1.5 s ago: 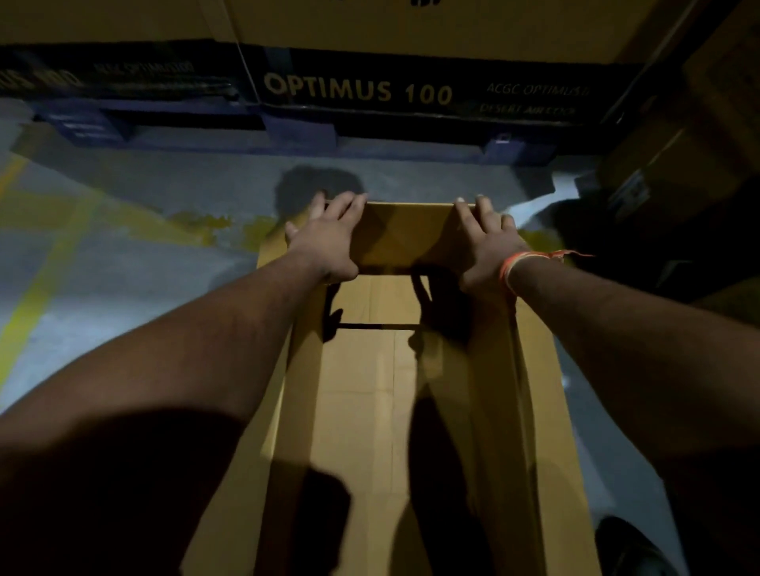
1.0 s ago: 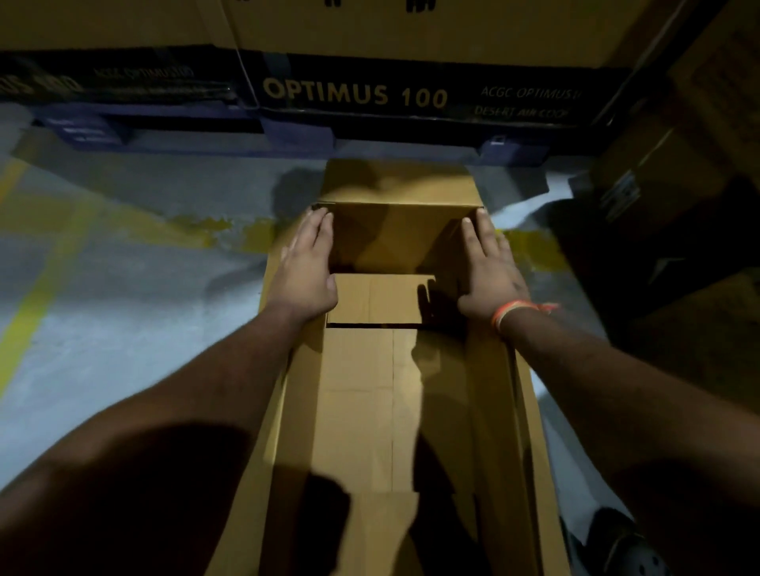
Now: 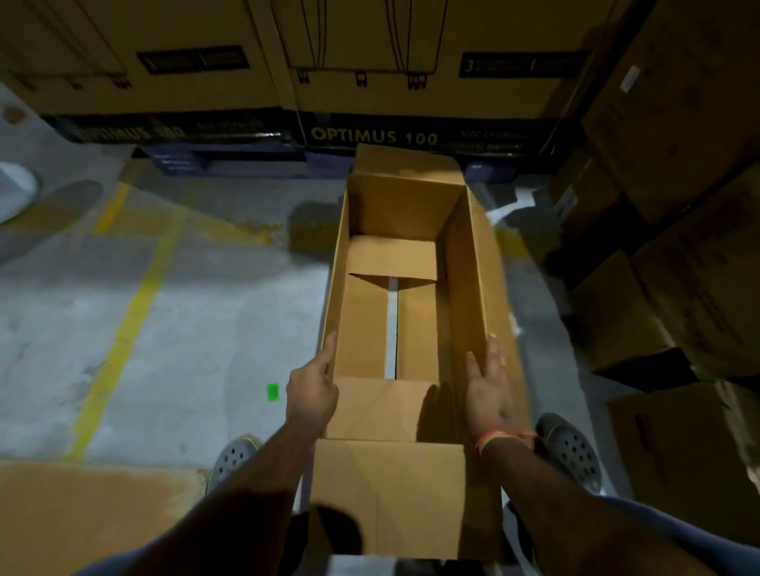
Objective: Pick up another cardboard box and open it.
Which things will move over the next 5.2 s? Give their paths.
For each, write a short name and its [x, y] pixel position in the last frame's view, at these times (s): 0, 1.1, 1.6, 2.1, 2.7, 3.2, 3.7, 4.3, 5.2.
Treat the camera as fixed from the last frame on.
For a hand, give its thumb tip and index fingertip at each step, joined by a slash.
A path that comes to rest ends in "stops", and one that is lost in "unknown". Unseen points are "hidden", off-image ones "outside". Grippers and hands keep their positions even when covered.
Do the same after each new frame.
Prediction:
Crompton ceiling fan cardboard box: [401, 333] [399, 301] [384, 296] [374, 327] [371, 355] [392, 377] [357, 464] [404, 381] [349, 337]
left hand: [321, 377]/[326, 330] [280, 350]/[289, 284] [290, 336]/[295, 283] [290, 364]/[292, 316] [301, 403]/[240, 397] [307, 398]/[296, 369] [398, 344]/[353, 319] [417, 368]/[408, 324] [300, 388]/[286, 376]
right hand: [474, 387]/[469, 341] [414, 322]/[420, 275] [392, 365]/[394, 337] [412, 389]/[405, 360] [507, 368]/[544, 358] [534, 361]/[540, 353] [460, 441]/[468, 474] [417, 531]/[425, 407] [435, 373]/[444, 361]

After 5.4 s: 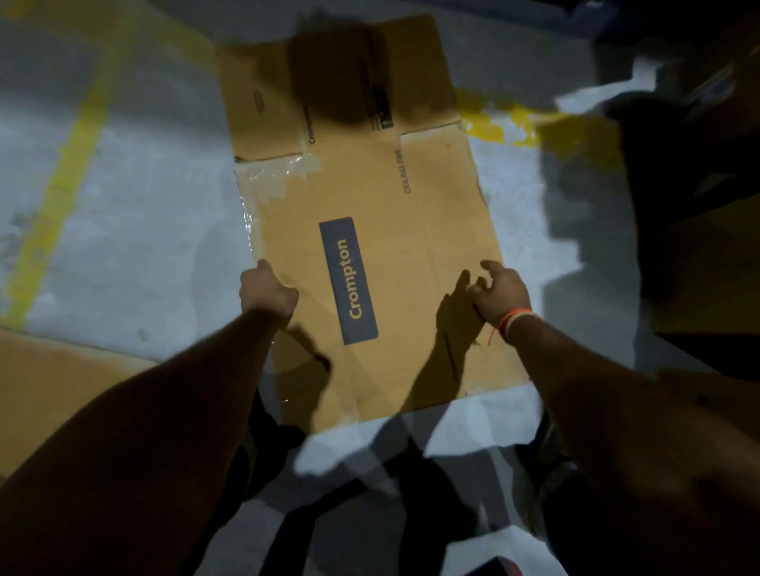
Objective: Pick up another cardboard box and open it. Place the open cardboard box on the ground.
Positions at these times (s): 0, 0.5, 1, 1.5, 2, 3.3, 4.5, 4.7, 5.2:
Crompton ceiling fan cardboard box: [362, 232] [371, 230] [374, 228] [264, 187] outside outside stops
Flipkart cardboard box: [718, 398] [718, 398] [718, 398] [718, 398] [718, 398] [718, 398] [718, 398] [718, 398] outside
left hand: [294, 293]/[271, 279] [292, 285]/[262, 286] [283, 260]/[275, 263] [56, 225]/[64, 231] outside outside unknown
right hand: [470, 290]/[484, 269] [476, 278]/[508, 250] [475, 270]/[488, 267] [339, 184]/[353, 166] outside [288, 363]/[332, 225] outside outside outside

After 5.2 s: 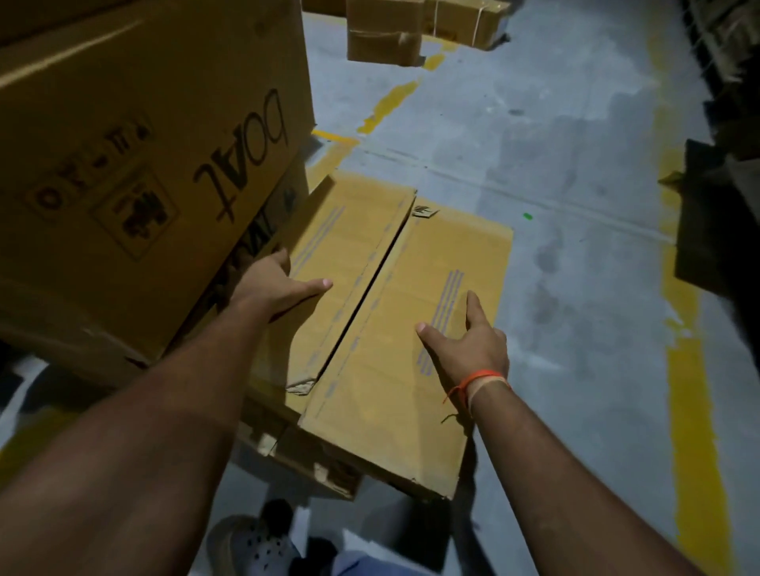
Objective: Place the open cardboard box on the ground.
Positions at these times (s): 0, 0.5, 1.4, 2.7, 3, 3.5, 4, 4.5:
Flipkart cardboard box: [368, 315] [371, 363] [282, 569] outside hidden outside outside outside
left hand: [329, 277]/[280, 251] [345, 312]/[284, 257] [249, 457]/[194, 288] unknown
right hand: [421, 320]/[475, 290] [444, 382]/[515, 344] outside unknown

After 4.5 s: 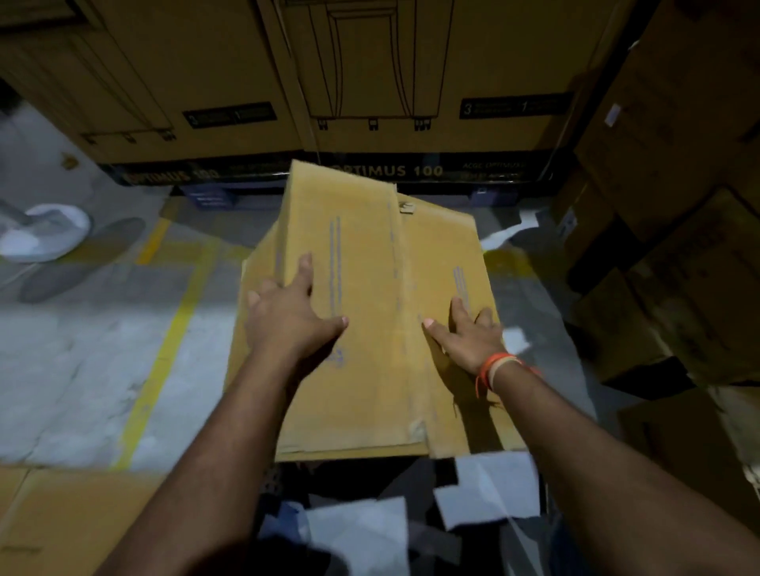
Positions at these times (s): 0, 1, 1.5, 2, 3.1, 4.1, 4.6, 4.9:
Flipkart cardboard box: [380, 321] [511, 302] [448, 239] [438, 336] [488, 332] [449, 342] [409, 344] [424, 347]
left hand: [348, 317]/[304, 250] [444, 298]/[432, 281] [394, 215]/[386, 182] [475, 283]/[463, 230] [533, 338]/[541, 301] [439, 390]/[413, 387] [377, 394]/[349, 392] [375, 384]/[356, 372]
right hand: [425, 318]/[455, 297] [474, 400]/[474, 294] [380, 374]/[408, 228] [454, 381]/[481, 283] [519, 348]/[534, 291] [449, 415]/[464, 385] [455, 378]/[448, 345] [488, 387]/[508, 352]

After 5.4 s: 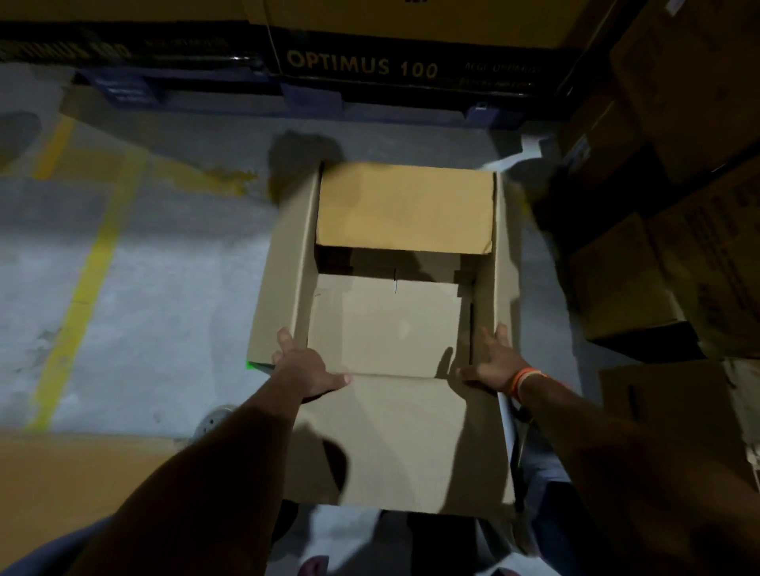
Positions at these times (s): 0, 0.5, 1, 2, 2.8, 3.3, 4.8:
Flipkart cardboard box: [394, 309] [380, 321] [379, 310] [376, 288] [375, 300] [401, 264] [394, 286]
left hand: [352, 372]/[307, 382] [351, 335]/[329, 318] [309, 249]/[309, 257] [310, 254]/[305, 198] [218, 305]/[228, 245] [189, 278]/[209, 191] [255, 386]/[259, 411]
right hand: [459, 373]/[482, 325] [436, 311]/[441, 305] [469, 252]/[445, 266] [441, 268]/[443, 211] [351, 413]/[366, 382] [372, 287]/[368, 240] [557, 355]/[565, 372]

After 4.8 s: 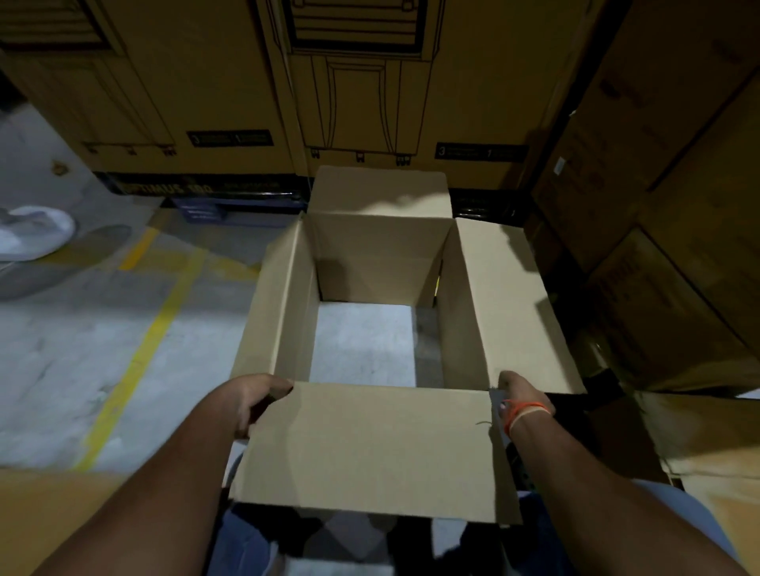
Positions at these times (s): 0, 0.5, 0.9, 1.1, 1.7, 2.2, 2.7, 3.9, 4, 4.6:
Flipkart cardboard box: [386, 327] [384, 317] [380, 317] [379, 323] [384, 313] [356, 338] [358, 349] [373, 367] [372, 365] [366, 368]
left hand: [291, 393]/[292, 411] [307, 366]/[309, 350] [302, 364]/[288, 334] [287, 399]/[300, 378] [260, 340]/[255, 303] [339, 319]/[316, 279] [359, 351]/[355, 312] [317, 389]/[312, 358] [314, 387]/[311, 354] [294, 411]/[294, 382]
right hand: [495, 374]/[507, 391] [505, 367]/[502, 378] [497, 375]/[500, 381] [495, 376]/[500, 382] [483, 388]/[489, 389] [464, 469]/[448, 429] [463, 471]/[439, 411] [412, 491]/[370, 438] [392, 500]/[367, 442] [419, 390]/[414, 393]

